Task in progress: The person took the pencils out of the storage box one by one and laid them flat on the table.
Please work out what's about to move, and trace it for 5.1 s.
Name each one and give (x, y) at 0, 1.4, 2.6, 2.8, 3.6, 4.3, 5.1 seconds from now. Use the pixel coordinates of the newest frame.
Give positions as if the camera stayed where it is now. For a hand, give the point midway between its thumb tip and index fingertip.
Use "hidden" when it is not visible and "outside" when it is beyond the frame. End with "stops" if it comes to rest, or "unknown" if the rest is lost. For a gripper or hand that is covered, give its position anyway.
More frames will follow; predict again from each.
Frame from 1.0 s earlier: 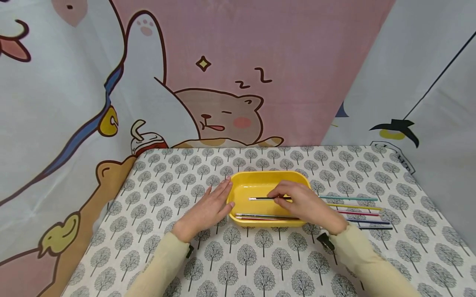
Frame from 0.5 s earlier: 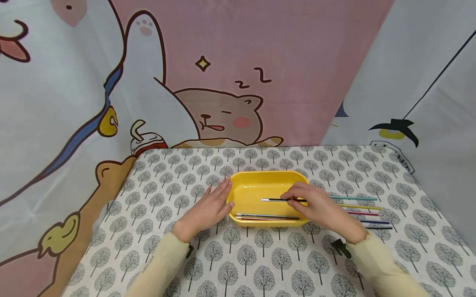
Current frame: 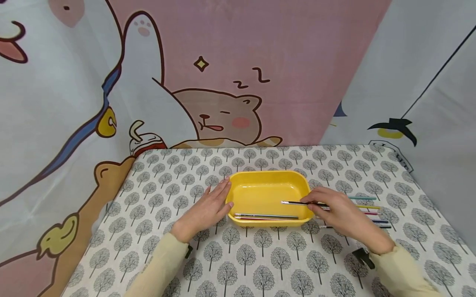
black pencil: (318, 204) (355, 227) (361, 235) stops
right hand: (310, 205) (347, 229) (351, 238) (351, 238) (350, 238) (350, 239) (350, 231)

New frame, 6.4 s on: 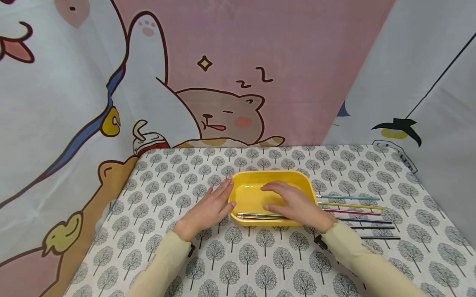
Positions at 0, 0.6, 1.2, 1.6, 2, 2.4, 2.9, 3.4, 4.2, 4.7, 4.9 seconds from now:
teal pencil: (269, 215) (269, 215) (269, 215) (270, 215) (270, 214) (273, 207) (278, 201) (292, 199) (328, 211) (353, 223) (359, 227)
right hand: (268, 198) (260, 211) (263, 216) (264, 217) (265, 216) (264, 211) (271, 204) (287, 202) (322, 213) (348, 224) (355, 229)

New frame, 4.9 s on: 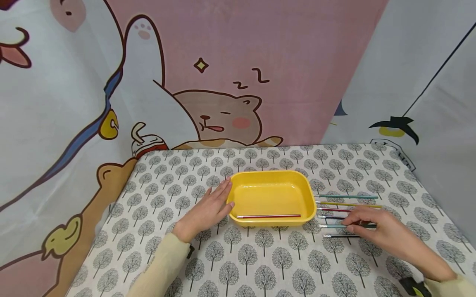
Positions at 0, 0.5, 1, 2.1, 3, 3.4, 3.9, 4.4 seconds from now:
teal pencil: (357, 226) (363, 235) (367, 240) (365, 243) stops
right hand: (352, 227) (361, 236) (361, 242) (357, 245) (355, 247) (355, 247) (355, 244) (349, 226)

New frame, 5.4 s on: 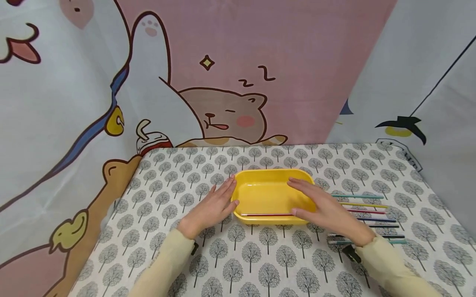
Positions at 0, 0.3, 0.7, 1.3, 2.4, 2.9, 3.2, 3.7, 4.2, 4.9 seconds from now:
red pencil: (272, 214) (272, 214) (272, 214) (272, 214) (276, 203) (283, 197) (288, 197) (300, 198) (318, 201) (344, 214)
right hand: (295, 197) (279, 196) (268, 203) (264, 214) (270, 204) (275, 199) (281, 199) (293, 199) (311, 202) (336, 216)

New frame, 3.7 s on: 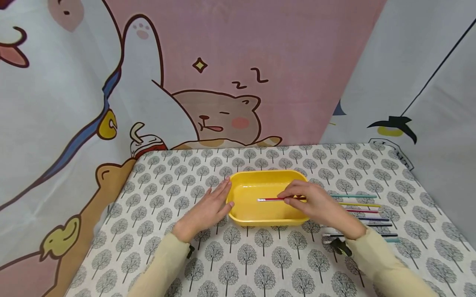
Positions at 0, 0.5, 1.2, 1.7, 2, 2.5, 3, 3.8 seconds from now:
red pencil: (294, 199) (312, 202) (338, 214) (352, 226) (361, 234) (366, 243) (366, 248) (364, 250)
right hand: (287, 200) (305, 203) (330, 216) (345, 227) (352, 235) (359, 245) (358, 250) (355, 251)

